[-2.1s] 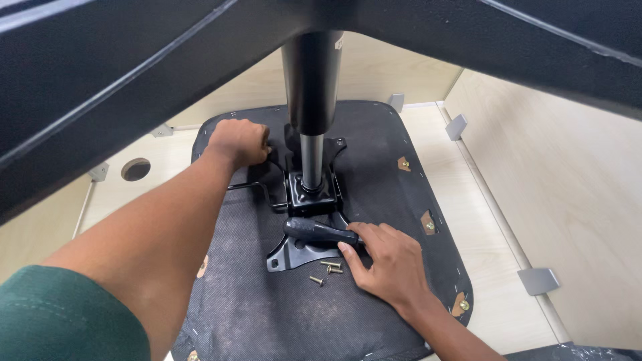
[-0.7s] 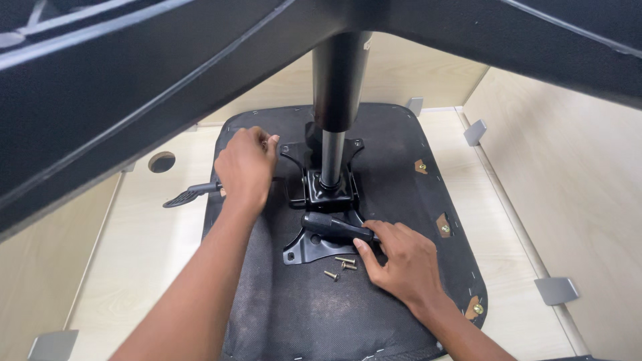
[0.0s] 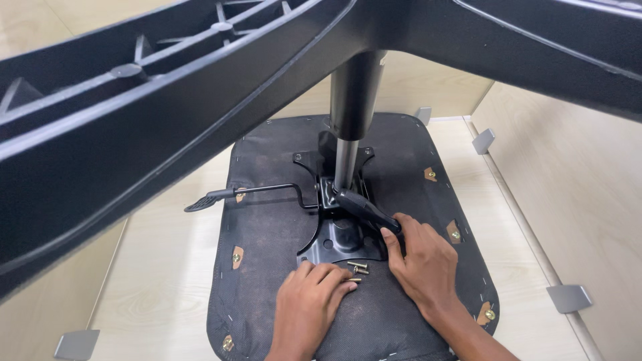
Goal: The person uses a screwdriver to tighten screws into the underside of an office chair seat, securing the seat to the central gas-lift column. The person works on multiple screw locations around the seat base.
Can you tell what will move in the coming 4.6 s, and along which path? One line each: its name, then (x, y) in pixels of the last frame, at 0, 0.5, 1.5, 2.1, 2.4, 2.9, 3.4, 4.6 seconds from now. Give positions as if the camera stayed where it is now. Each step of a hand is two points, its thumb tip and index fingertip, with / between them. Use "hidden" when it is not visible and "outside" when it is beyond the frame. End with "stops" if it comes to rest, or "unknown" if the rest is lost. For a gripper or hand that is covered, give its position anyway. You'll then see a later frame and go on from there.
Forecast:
black-handled screwdriver: (375, 217) (375, 217) (317, 187) (234, 242) (231, 263) (241, 264) (244, 263) (229, 279)
left hand: (355, 281)/(345, 272) (357, 283)/(344, 264) (259, 326)/(210, 272) (257, 330)/(205, 277) (256, 329)/(209, 276) stops
right hand: (384, 229)/(397, 218) (383, 231)/(396, 220) (332, 200)/(337, 180) (215, 276)/(223, 255) (213, 295)/(218, 278) (222, 298)/(225, 278) (223, 296)/(227, 279) (209, 315)/(213, 297)

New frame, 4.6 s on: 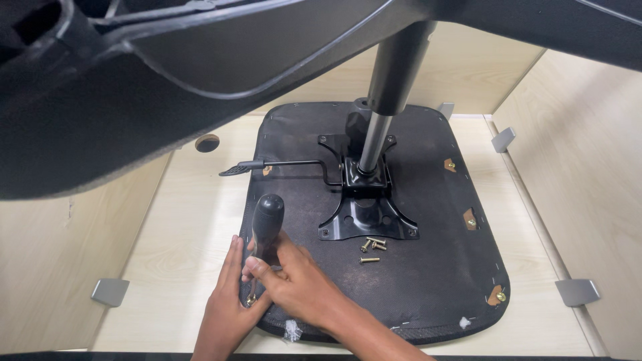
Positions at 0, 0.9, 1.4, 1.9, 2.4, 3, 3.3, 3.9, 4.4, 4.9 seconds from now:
black-handled screwdriver: (265, 233) (230, 248) (227, 244) (214, 253) (217, 244) (213, 257) (217, 264) (236, 257) (234, 259) (239, 259)
left hand: (274, 288)/(237, 235) (251, 295)/(257, 275) (237, 254)/(244, 243) (278, 242)/(270, 216) (271, 240)/(255, 203) (266, 232)/(251, 198) (272, 238)/(254, 201) (267, 247)/(277, 235) (270, 236)/(251, 203) (269, 233)/(250, 202)
right hand: (248, 261)/(249, 248) (222, 281)/(216, 217) (198, 271)/(184, 220) (201, 268)/(179, 236) (206, 260)/(190, 209) (198, 268)/(183, 239) (194, 283)/(182, 257) (225, 251)/(200, 220) (230, 256)/(198, 220) (235, 256)/(210, 222)

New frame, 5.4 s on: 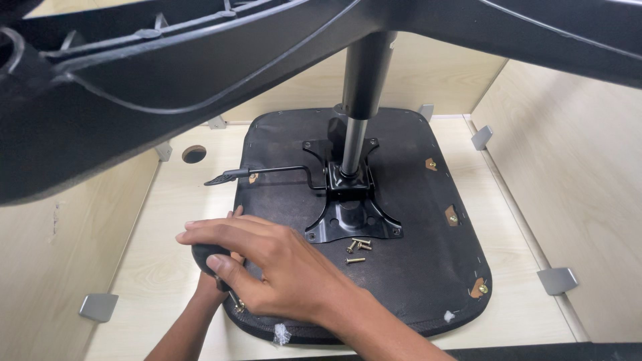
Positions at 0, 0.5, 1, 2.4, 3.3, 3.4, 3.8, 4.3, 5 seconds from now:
left hand: (252, 238)/(244, 216) (249, 238)/(239, 211) (251, 237)/(244, 215) (251, 235)/(241, 211) (249, 241)/(240, 218) (255, 242)/(248, 215) (251, 237)/(248, 213) (255, 236)/(250, 216) (264, 239)/(264, 225)
right hand: (204, 263)/(182, 234) (203, 265)/(187, 236) (205, 260)/(184, 236) (214, 268)/(188, 236) (223, 269)/(198, 223) (209, 266)/(189, 233) (211, 261)/(184, 228) (200, 274)/(187, 242) (196, 289)/(184, 254)

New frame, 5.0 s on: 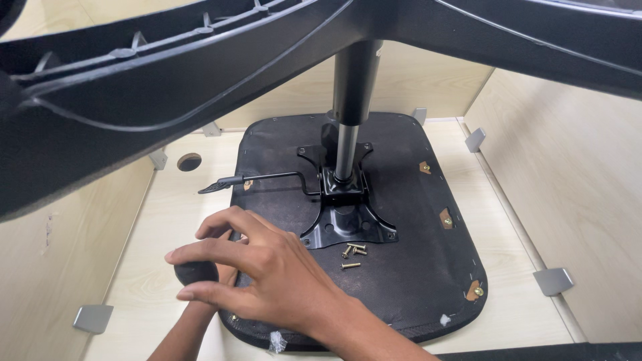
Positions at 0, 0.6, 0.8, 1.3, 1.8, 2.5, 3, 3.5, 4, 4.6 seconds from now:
left hand: (260, 243)/(259, 230) (250, 241)/(245, 223) (250, 245)/(247, 224) (251, 242)/(251, 224) (253, 244)/(247, 226) (252, 245)/(253, 230) (249, 246)/(247, 234) (250, 244)/(245, 232) (250, 245)/(242, 231) (250, 248)/(243, 225)
right hand: (188, 297)/(176, 262) (189, 279)/(176, 247) (194, 272)/(180, 243) (194, 272)/(180, 244) (194, 286)/(177, 251) (190, 287)/(166, 244) (198, 281)/(175, 231) (203, 282)/(182, 234) (210, 275)/(188, 231) (195, 273)/(177, 242)

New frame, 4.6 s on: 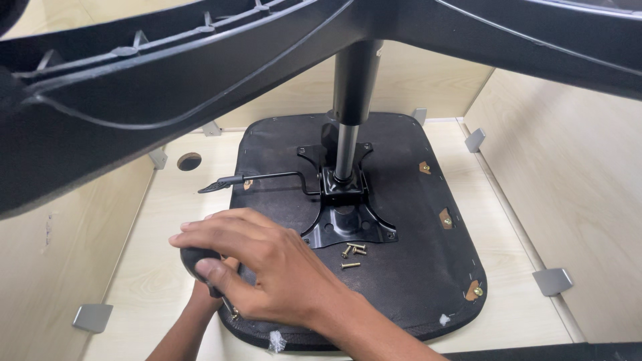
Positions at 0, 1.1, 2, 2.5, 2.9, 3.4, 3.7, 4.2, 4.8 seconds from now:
black-handled screwdriver: (205, 269) (205, 269) (209, 268) (208, 269) (205, 267) (202, 271) (214, 262) (220, 263) (223, 263)
left hand: (250, 248)/(243, 225) (253, 246)/(244, 228) (250, 248)/(244, 234) (250, 241)/(252, 223) (254, 245)/(250, 223) (253, 241)/(247, 221) (250, 239)/(241, 222) (248, 236)/(244, 246) (247, 236)/(245, 244)
right hand: (195, 272)/(177, 241) (193, 292)/(183, 255) (188, 293)/(184, 256) (184, 290)/(175, 256) (192, 286)/(178, 253) (187, 291)/(178, 260) (202, 268)/(184, 226) (206, 269)/(193, 234) (222, 258)/(201, 207)

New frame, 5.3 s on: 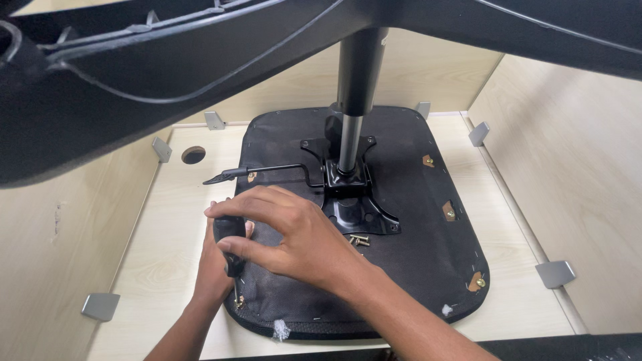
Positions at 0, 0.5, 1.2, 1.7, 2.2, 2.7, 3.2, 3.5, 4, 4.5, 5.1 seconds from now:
black-handled screwdriver: (232, 247) (231, 247) (227, 248) (228, 249) (231, 250) (230, 249) (227, 249) (224, 250) (215, 252) (212, 254) (212, 258)
left hand: (250, 226)/(231, 209) (250, 227)/(237, 216) (247, 228)/(247, 241) (247, 230)/(244, 235) (249, 232)/(245, 236) (248, 227)/(246, 238) (248, 226)/(248, 242) (249, 227)/(247, 247) (246, 234)/(236, 219) (247, 235)/(241, 219) (254, 237)/(250, 219)
right hand: (223, 248)/(209, 212) (219, 253)/(208, 219) (219, 246)/(203, 208) (226, 239)/(204, 209) (222, 245)/(203, 208) (227, 247)/(207, 208) (213, 237)/(200, 206) (220, 250)/(202, 207) (220, 259)/(196, 216) (198, 269)/(181, 236) (198, 275)/(182, 238)

